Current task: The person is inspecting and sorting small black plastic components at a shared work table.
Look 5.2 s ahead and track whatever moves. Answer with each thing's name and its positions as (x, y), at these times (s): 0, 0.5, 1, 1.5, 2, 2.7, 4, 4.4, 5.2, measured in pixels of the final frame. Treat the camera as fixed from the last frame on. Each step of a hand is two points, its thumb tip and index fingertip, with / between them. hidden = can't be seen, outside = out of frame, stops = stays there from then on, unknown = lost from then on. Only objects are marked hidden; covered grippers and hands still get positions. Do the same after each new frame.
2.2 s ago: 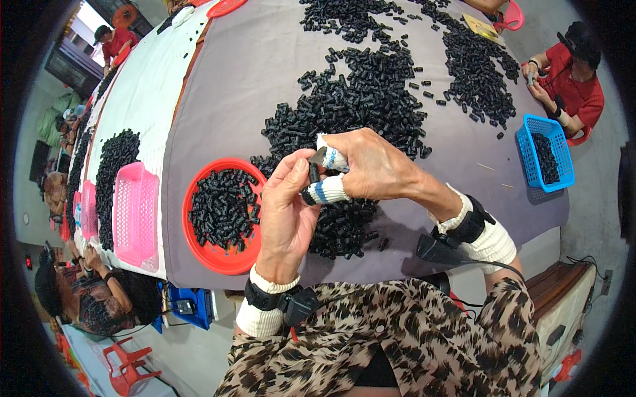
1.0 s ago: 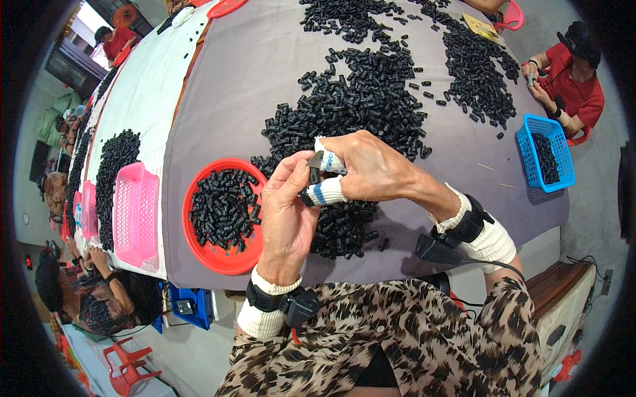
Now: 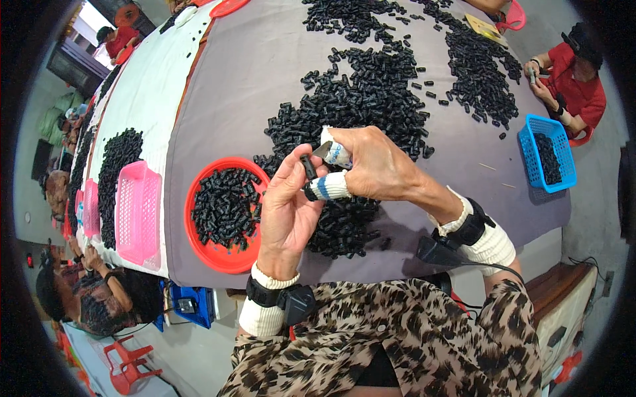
small trimming knife: (324, 150) (315, 156) (312, 163) (317, 161) hidden hidden (369, 122) (377, 136) (337, 147)
left hand: (290, 165)/(301, 146) (285, 173)/(295, 152) (294, 170)/(302, 151) (229, 177)/(227, 164) (330, 174)/(326, 165) (334, 180)/(333, 176) (314, 190)/(312, 187) (345, 190)/(343, 179) (265, 153)/(276, 143)
right hand: (318, 188)/(333, 162) (309, 194)/(323, 164) (312, 198)/(327, 172) (314, 191)/(331, 170) (310, 144)/(322, 148) (318, 145)/(312, 146) (348, 142)/(363, 144) (362, 156)/(370, 157) (299, 167)/(306, 145)

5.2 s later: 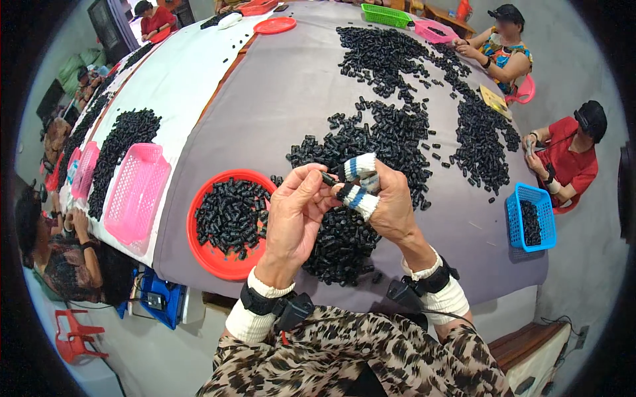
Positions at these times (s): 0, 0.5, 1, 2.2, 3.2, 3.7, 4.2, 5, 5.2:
small trimming knife: (369, 183) (382, 181) (384, 173) (353, 188) (357, 189) (349, 192) (344, 195) (350, 186) (352, 184)
small black plastic component: (329, 180) (338, 180) (346, 191) (348, 199) (346, 199) (343, 203) (340, 204) (341, 198) (340, 197)
left hand: (309, 173)/(320, 167) (320, 178)/(330, 170) (338, 194)/(346, 171) (336, 184)/(347, 176) (335, 184)/(346, 178) (332, 188)/(343, 180) (328, 189)/(339, 181) (335, 192)/(340, 178) (332, 187)/(341, 176)
right hand: (335, 192)/(344, 175) (353, 189)/(358, 169) (358, 187)/(359, 173) (345, 216)/(356, 193) (348, 217)/(358, 201) (345, 220)/(354, 204) (340, 216)/(352, 202) (343, 211)/(355, 199) (343, 210)/(356, 197)

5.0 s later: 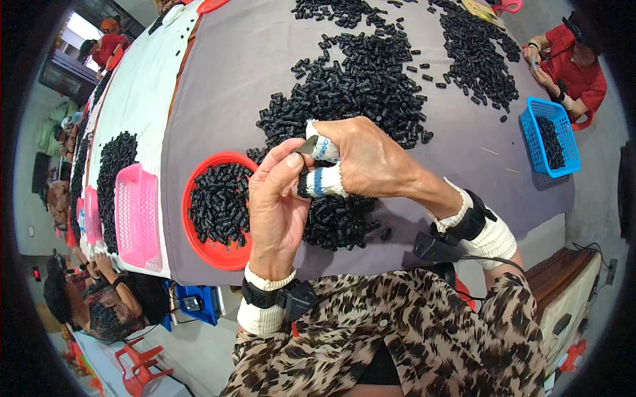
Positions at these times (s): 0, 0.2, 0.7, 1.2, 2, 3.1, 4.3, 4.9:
small trimming knife: (308, 146) (310, 142) (311, 144) (311, 144) (304, 159) (351, 123) (305, 138) (304, 134)
left hand: (290, 159)/(294, 139) (285, 154)/(296, 136) (294, 165)/(298, 137) (279, 162)/(289, 136) (282, 163)/(292, 138) (352, 181)/(351, 171) (257, 162)/(267, 134) (267, 156)/(276, 128)
right hand: (305, 181)/(322, 159) (305, 180)/(323, 156) (308, 179)/(322, 155) (306, 181)/(321, 157) (312, 188)/(324, 170) (354, 143)/(360, 144) (294, 168)/(309, 145) (291, 165)/(308, 142)

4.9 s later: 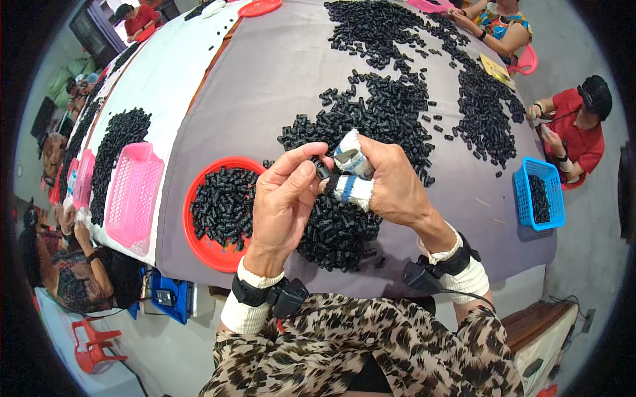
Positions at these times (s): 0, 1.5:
small trimming knife: (346, 157) (338, 169)
small black plastic component: (321, 169) (334, 180)
left hand: (311, 167)/(320, 145) (322, 170)/(332, 153)
right hand: (330, 180)/(346, 164) (334, 196)/(349, 181)

